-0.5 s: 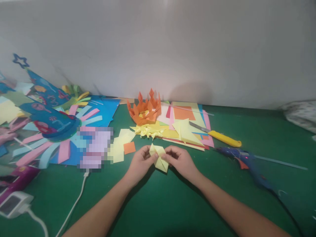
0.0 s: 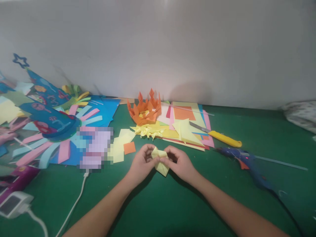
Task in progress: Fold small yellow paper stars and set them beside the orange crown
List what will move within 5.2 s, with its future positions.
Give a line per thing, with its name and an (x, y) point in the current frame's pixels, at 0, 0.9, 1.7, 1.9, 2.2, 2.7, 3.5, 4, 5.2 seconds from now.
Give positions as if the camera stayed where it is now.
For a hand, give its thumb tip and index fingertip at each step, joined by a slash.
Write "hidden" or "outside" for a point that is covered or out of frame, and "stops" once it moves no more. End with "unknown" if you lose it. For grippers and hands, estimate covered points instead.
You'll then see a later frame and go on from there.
folded pale yellow paper: (160, 160) (160, 162) (159, 163) (161, 160) (160, 160) (162, 163) (157, 147) (157, 145) (158, 159)
left hand: (162, 157)/(156, 152) (164, 160)/(155, 150) (162, 161)/(154, 152) (160, 160)/(157, 160) (159, 161)/(164, 157) (162, 163)/(166, 158) (162, 157)/(158, 142) (161, 154)/(156, 140) (152, 166)/(160, 168)
right hand: (160, 158)/(165, 159) (162, 156)/(167, 159) (162, 155)/(166, 161) (163, 152)/(168, 159) (164, 151)/(168, 157) (173, 142)/(174, 148) (160, 157)/(165, 162) (159, 157)/(162, 161) (169, 164)/(157, 158)

